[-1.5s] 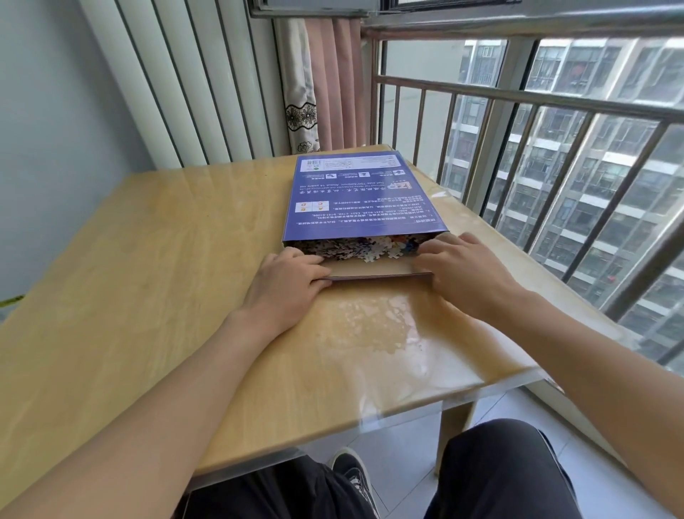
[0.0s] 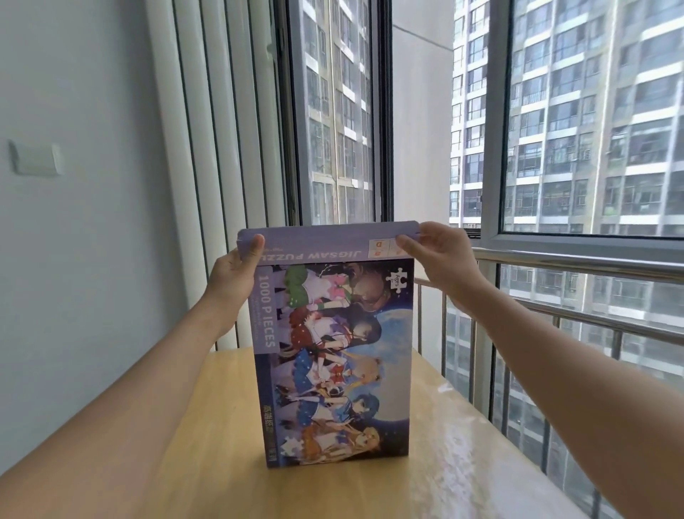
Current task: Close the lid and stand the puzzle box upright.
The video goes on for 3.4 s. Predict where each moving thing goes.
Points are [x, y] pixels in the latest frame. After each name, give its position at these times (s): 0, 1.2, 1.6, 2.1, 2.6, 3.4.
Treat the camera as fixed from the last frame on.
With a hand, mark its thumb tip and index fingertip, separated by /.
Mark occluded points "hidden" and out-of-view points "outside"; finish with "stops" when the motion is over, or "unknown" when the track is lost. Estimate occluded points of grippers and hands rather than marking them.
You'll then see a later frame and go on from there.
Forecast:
purple jigsaw puzzle box: [336, 351] [349, 363] [350, 366] [350, 367] [349, 369] [336, 399]
left hand: [263, 235]/[272, 251] [267, 248]/[272, 256] [269, 248]/[272, 248] [274, 250]/[273, 249] [279, 259]/[273, 254] [277, 381]/[278, 392]
right hand: [401, 237]/[402, 238] [417, 241]/[411, 251] [413, 244]/[408, 252] [411, 247]/[412, 256] [408, 257]/[411, 259] [392, 373]/[381, 372]

